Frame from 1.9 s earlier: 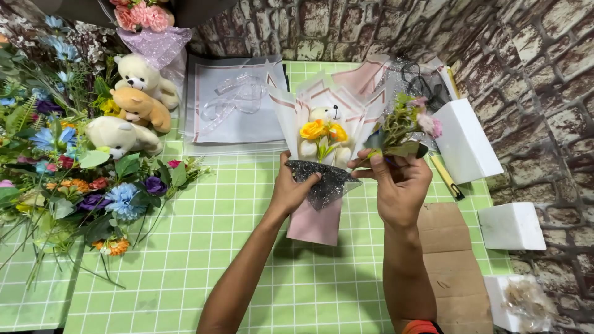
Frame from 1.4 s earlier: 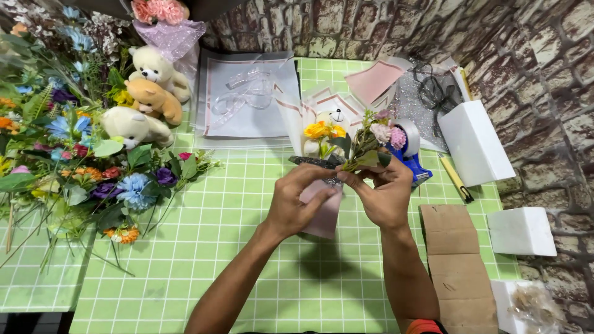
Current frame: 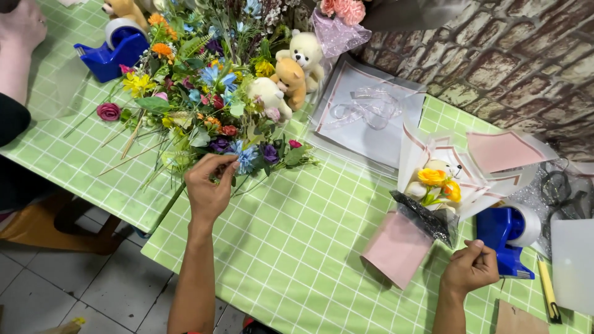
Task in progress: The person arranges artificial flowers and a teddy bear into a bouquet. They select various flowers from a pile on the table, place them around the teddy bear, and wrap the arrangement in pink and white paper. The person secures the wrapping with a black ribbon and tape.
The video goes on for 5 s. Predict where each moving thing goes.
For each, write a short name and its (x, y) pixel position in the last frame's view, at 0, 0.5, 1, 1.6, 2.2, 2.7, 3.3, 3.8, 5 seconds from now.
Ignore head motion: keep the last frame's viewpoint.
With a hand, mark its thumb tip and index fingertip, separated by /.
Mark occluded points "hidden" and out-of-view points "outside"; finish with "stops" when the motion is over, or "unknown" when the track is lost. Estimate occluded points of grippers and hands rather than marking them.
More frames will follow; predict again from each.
pale pink flower sprig with leaves: (263, 114) (233, 110) stops
light blue pompom flower: (242, 156) (242, 156) (242, 156) (242, 156) (240, 155) (258, 140) (331, 194) (340, 201) (333, 194)
left hand: (238, 164)/(236, 156) (208, 140)/(203, 142) (228, 162)/(227, 157) (235, 169)/(237, 167) (245, 168)/(239, 167) (273, 165)/(285, 162) (297, 193)/(307, 195) (304, 188)/(318, 191) (246, 163)/(249, 153)

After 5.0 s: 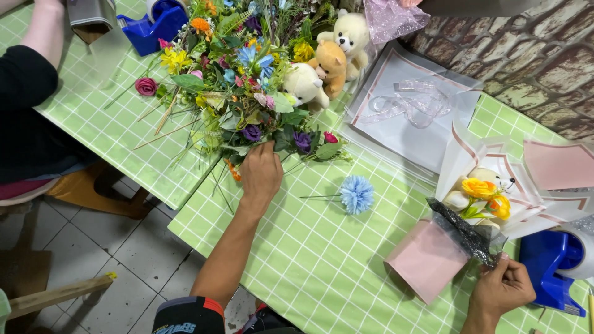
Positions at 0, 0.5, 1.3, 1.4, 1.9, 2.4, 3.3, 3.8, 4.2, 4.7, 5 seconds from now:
coral pink rose sprig: hidden hidden (251, 113) (257, 116) (273, 141) (292, 155) (321, 149) (334, 154) (345, 166) stops
large purple rose with leaves: (251, 134) (221, 120) (237, 134) (237, 134) (237, 134) (237, 134) (237, 134) (237, 134) (237, 134) (217, 119) (218, 115)
left hand: (269, 153)/(273, 143) (249, 137)/(247, 124) (250, 130)/(263, 137) (252, 129)/(258, 137) (256, 148)/(255, 141) (303, 168)/(308, 166) (315, 167)/(313, 166) (326, 176)/(318, 159) (245, 153)/(246, 149) (250, 152)/(244, 127) (246, 151)/(239, 129)

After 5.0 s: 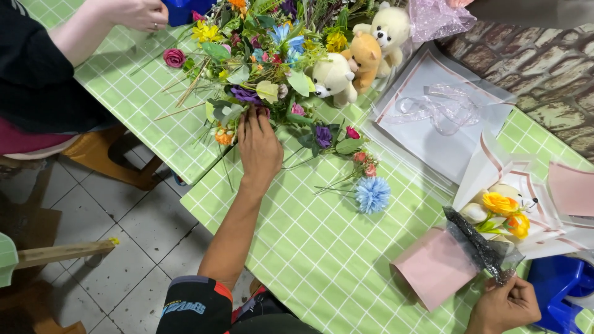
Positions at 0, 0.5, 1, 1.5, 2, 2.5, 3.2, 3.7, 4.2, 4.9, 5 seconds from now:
teddy bear bouquet in pink and white wrap: (489, 225) (489, 225) (489, 225) (489, 225) (489, 225) (489, 225) (489, 225) (489, 225) (489, 225) (494, 236) (491, 233)
orange flower sprig with leaves: (224, 137) (224, 137) (231, 150) (238, 129) (316, 163) (449, 225) (475, 261) (474, 259) (498, 271) (579, 274) (535, 253)
large purple rose with leaves: (245, 95) (267, 114) (262, 114) stops
left hand: (267, 135)/(263, 112) (295, 133)/(288, 127) (227, 156)/(213, 136) (222, 137)/(226, 135) (293, 154)/(301, 138) (459, 206)/(474, 214) (507, 267)/(522, 249) (499, 254)/(511, 246) (480, 213)/(486, 186) (469, 262)/(450, 196) (466, 258)/(446, 198)
right hand: (514, 271)/(500, 280) (514, 268)/(499, 278) (513, 269)/(500, 278) (514, 269)/(501, 283) (532, 285)/(517, 286) (445, 266)/(431, 244) (444, 257)/(443, 273) (447, 266)/(451, 285) (464, 278)/(466, 279) (530, 254)/(534, 252) (524, 254)/(519, 250)

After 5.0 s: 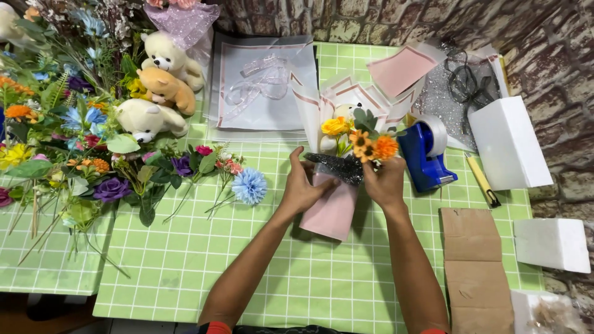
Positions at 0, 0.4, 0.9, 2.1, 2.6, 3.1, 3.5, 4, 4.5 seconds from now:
teddy bear bouquet in pink and white wrap: (342, 151) (347, 151) (336, 152) (340, 155) (340, 158) (341, 156) (342, 158) (335, 159) (327, 151)
orange flower sprig with leaves: (372, 145) (385, 128) (377, 159) (389, 165) (389, 176) (382, 150) (394, 132) (378, 144) (366, 141)
left hand: (338, 183)/(301, 147) (336, 185)/(302, 143) (324, 190)/(313, 156) (286, 194)/(282, 172) (282, 199)/(279, 178) (277, 200)/(274, 179) (311, 192)/(308, 168) (314, 193)/(312, 169) (318, 185)/(317, 159)
right hand: (367, 151)/(361, 150) (364, 150)/(358, 147) (370, 165)/(369, 165) (362, 172)/(371, 175) (360, 165)/(368, 161) (353, 165)/(359, 195) (359, 160)/(365, 157) (358, 163)/(356, 169) (351, 159)/(348, 164)

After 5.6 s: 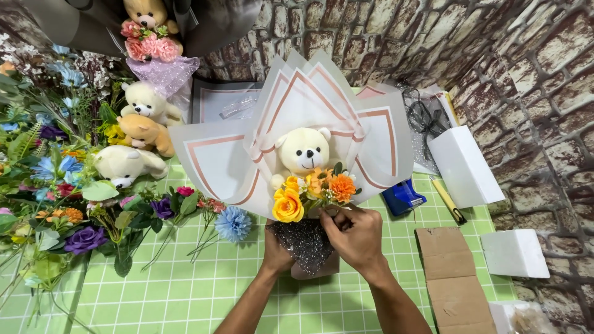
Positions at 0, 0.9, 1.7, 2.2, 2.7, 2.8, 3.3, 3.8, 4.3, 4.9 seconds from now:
teddy bear bouquet in pink and white wrap: (305, 190) (311, 195) (315, 197) (319, 201) (316, 200) (316, 202) (313, 200) (316, 203) (312, 200) (305, 190)
orange flower sprig with leaves: (331, 186) (341, 198) (346, 214) (349, 197) (348, 196) (354, 196) (349, 207) (349, 201) (348, 207) (338, 194)
right hand: (323, 208)/(332, 228) (332, 207)/(338, 228) (323, 214)/(344, 238) (335, 210)/(342, 230) (333, 205)/(333, 219) (337, 205)/(335, 217) (328, 212)/(334, 228) (328, 219)/(331, 208) (333, 213)/(340, 224) (334, 296)/(332, 282)

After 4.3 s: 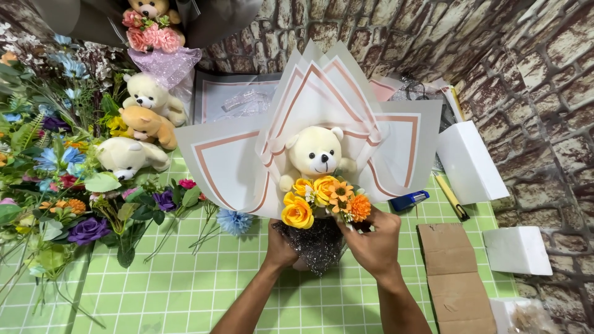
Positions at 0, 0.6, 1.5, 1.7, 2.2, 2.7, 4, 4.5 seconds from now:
teddy bear bouquet in pink and white wrap: (315, 194) (307, 184) (322, 183) (318, 176) (313, 172) (313, 174) (313, 199) (313, 201)
orange flower sprig with leaves: (350, 201) (341, 188) (355, 186) (350, 175) (341, 170) (345, 175) (338, 218) (333, 228)
left hand: (311, 233)/(298, 203) (310, 228)/(298, 206) (311, 222)/(301, 195) (311, 214)/(300, 189) (300, 207)/(295, 186) (295, 204)/(298, 186) (298, 217)/(298, 205) (298, 219)/(299, 210)
right hand: (335, 207)/(343, 218) (335, 290)/(333, 275) (328, 213)/(334, 208) (340, 205)/(347, 201) (342, 204)/(342, 200) (345, 216)/(348, 211) (336, 239)/(342, 210) (334, 242)/(336, 210)

